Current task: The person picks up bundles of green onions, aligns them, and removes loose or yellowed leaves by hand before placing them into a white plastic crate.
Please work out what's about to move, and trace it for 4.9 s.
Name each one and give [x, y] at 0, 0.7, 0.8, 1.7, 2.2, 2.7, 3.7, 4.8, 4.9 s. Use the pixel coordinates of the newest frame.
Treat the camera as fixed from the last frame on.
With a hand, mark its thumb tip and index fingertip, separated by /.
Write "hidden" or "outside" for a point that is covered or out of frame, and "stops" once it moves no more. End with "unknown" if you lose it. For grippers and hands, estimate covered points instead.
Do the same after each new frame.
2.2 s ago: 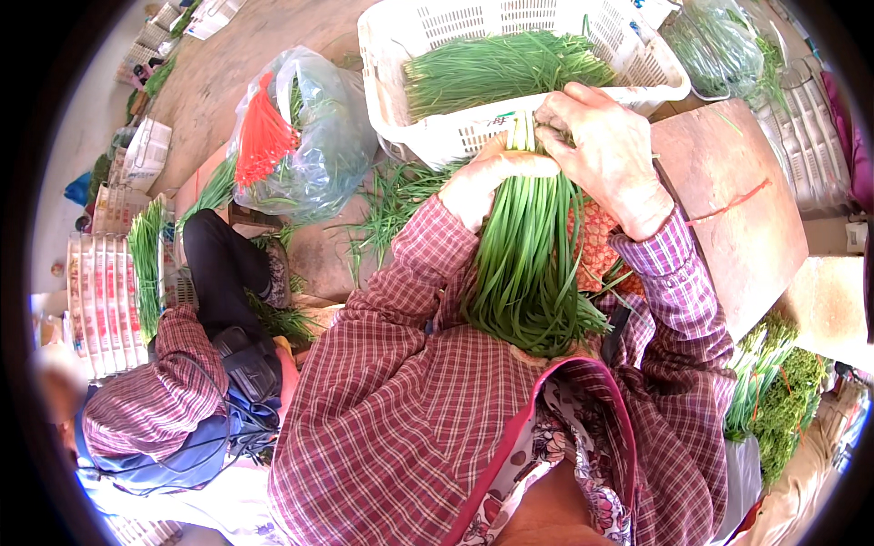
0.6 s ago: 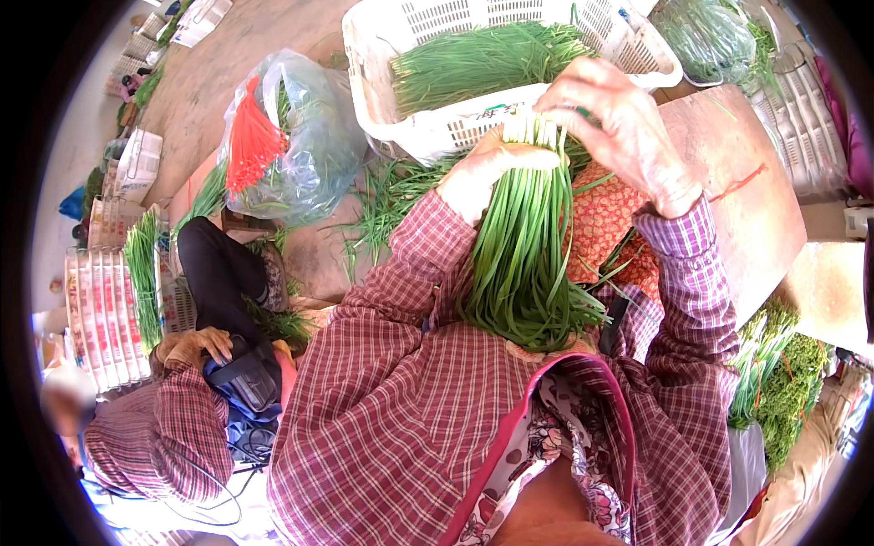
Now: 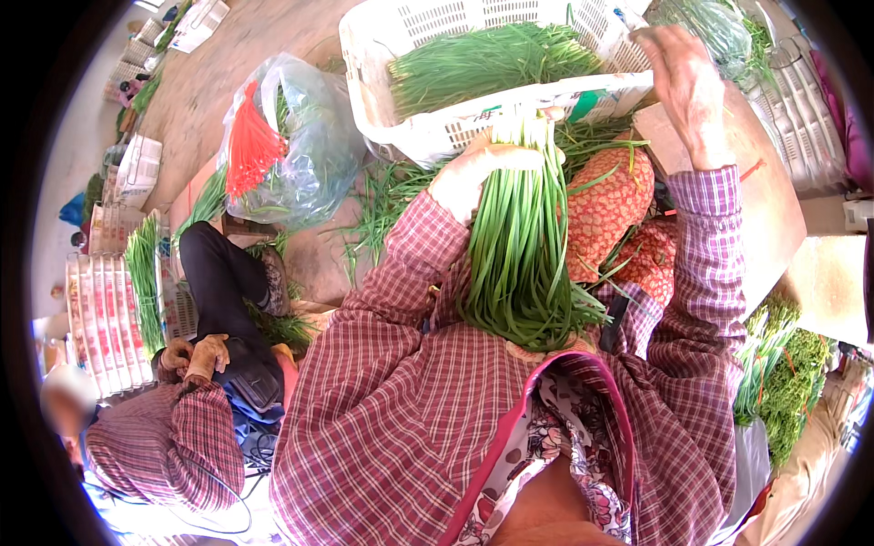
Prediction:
bunch of green onions: [522, 232] [523, 231] [523, 232] [520, 230] [527, 244] [497, 162] [459, 114] [477, 112] [478, 116]
left hand: [536, 157]/[554, 122] [531, 163]/[548, 148] [530, 161]/[547, 147] [525, 165]/[555, 133] [526, 160]/[552, 155] [444, 22]/[465, 8] [347, 7]/outside [431, 22]/outside [435, 23]/outside
right hand: [631, 45]/[631, 39] [555, 138]/[555, 126] [554, 140]/[553, 126] [587, 103]/[579, 58] [500, 141]/[465, 112] [481, 85]/[474, 56] [500, 72]/[500, 59] [502, 56]/[490, 30] [508, 55]/[498, 25]

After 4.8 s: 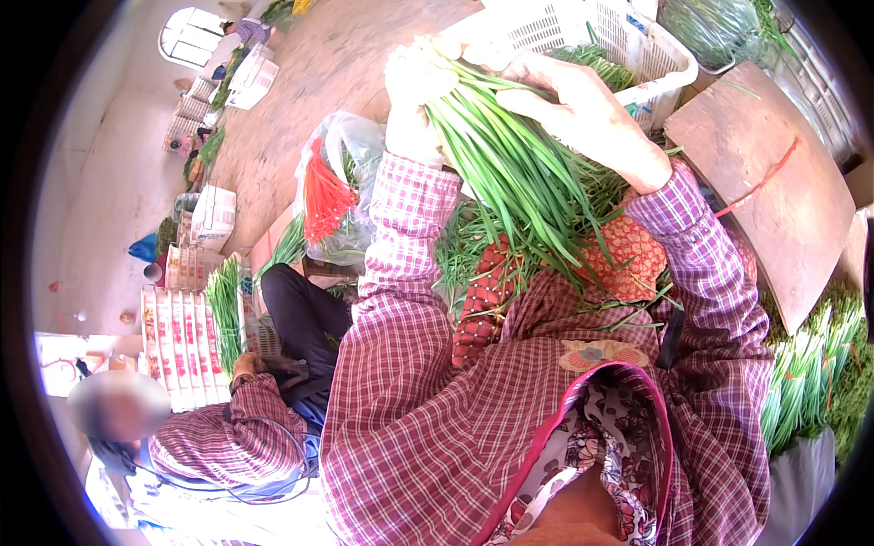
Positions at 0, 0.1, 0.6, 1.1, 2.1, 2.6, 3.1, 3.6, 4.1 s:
bunch of green onions: [503, 150] [505, 153] [511, 168] [493, 176] [465, 133] [478, 140] [779, 98] [844, 165] [801, 182]
left hand: [444, 79]/[450, 51] [449, 78]/[455, 53] [488, 87]/[500, 60] [418, 95]/[428, 53] [295, 85]/[287, 76] [298, 87]/[291, 81] outside unknown
right hand: [509, 96]/[496, 74] [514, 94]/[501, 68] [529, 69]/[536, 60] [622, 8]/outside [598, 122]/[599, 118] [619, 92]/[608, 96] [581, 84]/outside unknown

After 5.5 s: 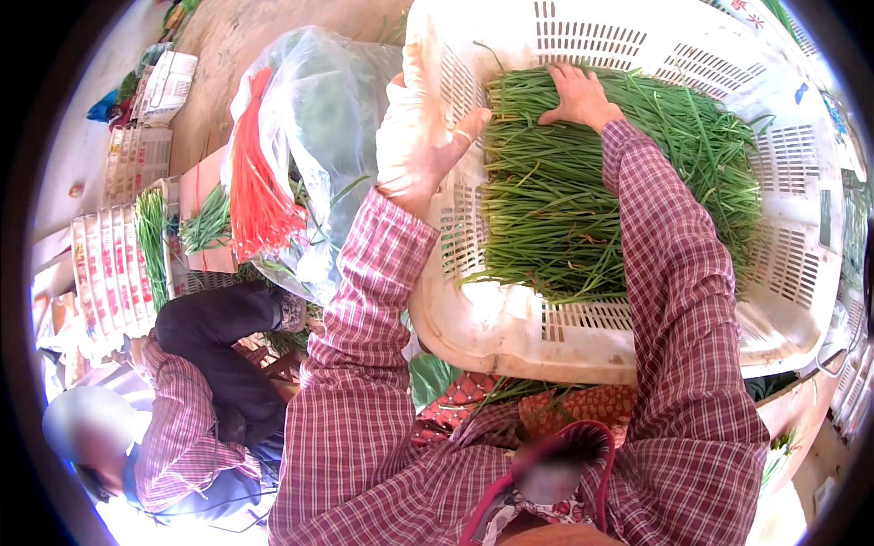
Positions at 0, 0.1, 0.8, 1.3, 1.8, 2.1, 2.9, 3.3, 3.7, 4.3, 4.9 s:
bunch of green onions: hidden hidden [591, 117] [628, 99] [778, 128] [826, 337] [649, 497] [718, 489] [641, 451] [599, 443] [574, 472]
white plastic crate: [615, 191] [614, 189] [620, 192] [639, 198] [658, 212] [661, 218] outside stops
left hand: [489, 118]/[409, 50] [489, 121]/[410, 48] [485, 124]/[418, 50] [484, 124]/[418, 52] [477, 110]/[425, 44] [473, 86]/[443, 29] [589, 442]/[596, 423] [539, 390]/[563, 410] outside unknown
right hand: [543, 120]/[550, 64] [543, 122]/[551, 68] [545, 137]/[545, 91] [606, 89]/[622, 62] unknown

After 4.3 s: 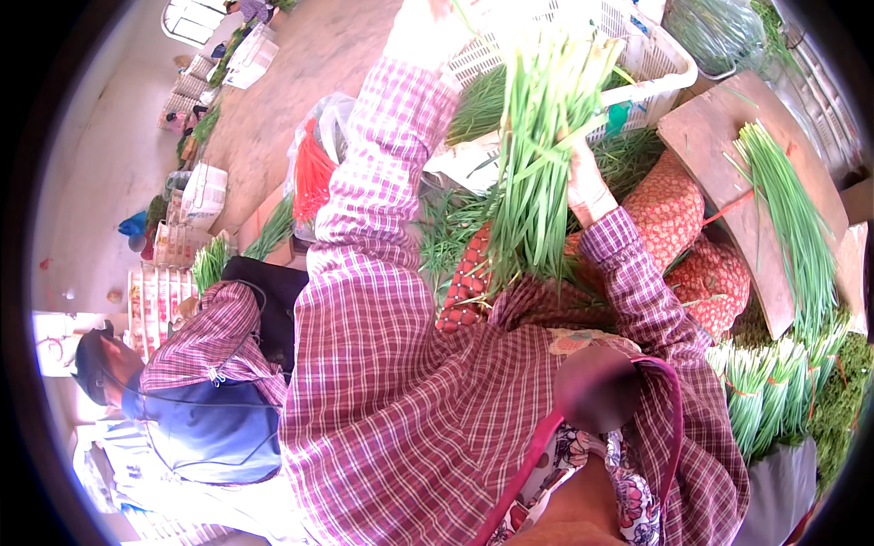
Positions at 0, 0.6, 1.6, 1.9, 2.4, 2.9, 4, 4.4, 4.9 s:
bunch of green onions: [539, 150] [544, 185] [511, 172] [501, 167] [492, 165] [465, 164] [472, 160] stops
left hand: outside [537, 229]/[565, 219] [516, 222]/[520, 208] [508, 216]/[511, 198] [485, 208]/[494, 191] [461, 209]/[467, 198] stops
right hand: [561, 129]/[539, 113] [561, 155]/[538, 143] [592, 126]/[580, 122] [551, 137]/[572, 110] [611, 121]/[613, 113] [583, 132]/[596, 117] [551, 142]/[559, 116] [574, 125]/[570, 121] [585, 131]/[607, 115]

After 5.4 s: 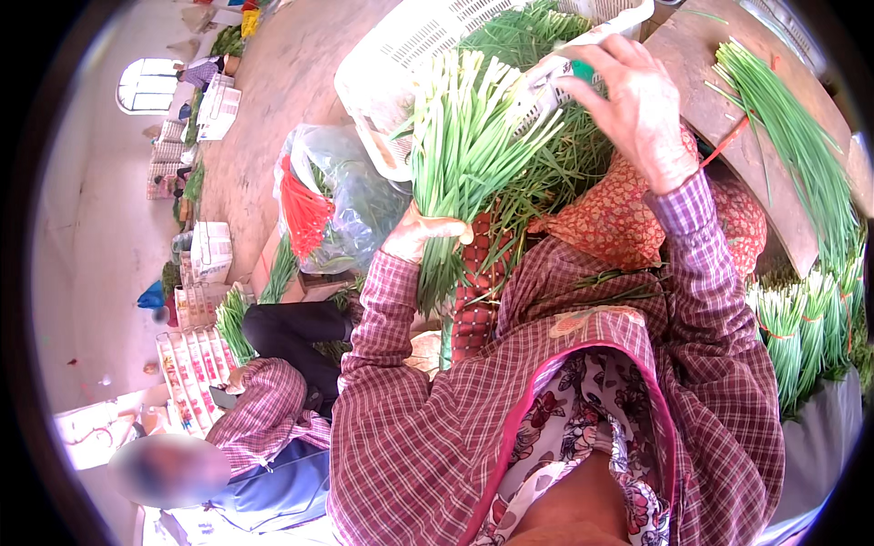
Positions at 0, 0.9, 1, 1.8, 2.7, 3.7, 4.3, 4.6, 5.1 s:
bunch of green onions: [455, 167] [474, 163] [474, 163] [473, 161] [438, 123] [423, 123] [441, 124] [422, 131] [440, 134]
left hand: [459, 225]/[467, 198] [468, 230]/[478, 194] [468, 230]/[478, 193] [454, 226]/[461, 178] [421, 155]/[407, 116] [404, 158]/[378, 114] [416, 154]/[403, 101] [396, 161]/[384, 110] [400, 160]/[411, 103]
right hand: [562, 83]/[571, 60] [535, 70]/[549, 66] [546, 64]/[558, 58] [539, 110]/[538, 78] [516, 90]/[539, 67] [552, 82]/[562, 44] [533, 56]/[544, 45] [612, 50]/[624, 39] [509, 96]/[501, 77]

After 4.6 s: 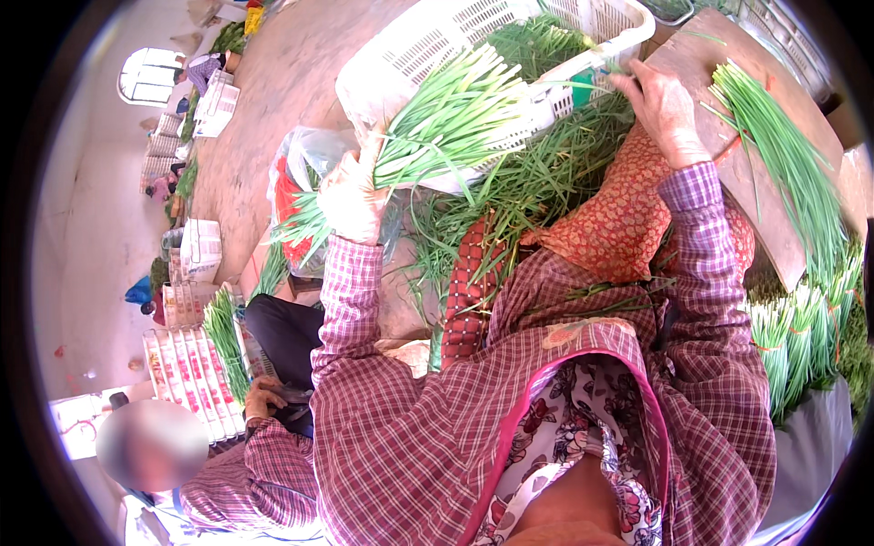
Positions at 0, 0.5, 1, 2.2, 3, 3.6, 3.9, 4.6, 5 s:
bunch of green onions: [421, 143] [439, 146] [445, 155] [422, 155] [422, 152] [422, 150] [431, 146] [417, 145] [419, 144]
left hand: [393, 171]/[385, 121] [398, 171]/[412, 115] [396, 176]/[427, 117] [369, 179]/[388, 131] [369, 178]/[385, 130] [368, 175]/[389, 125] [375, 173]/[403, 122] [376, 173]/[379, 130] [378, 174]/[381, 130]
right hand: [609, 69]/[621, 58] [507, 112]/[501, 93] [537, 81]/[544, 72] [604, 68]/[611, 60] [522, 128]/[553, 119] [532, 105]/[550, 98] [519, 112]/[535, 113] [528, 116]/[540, 105] [538, 101]/[544, 94]

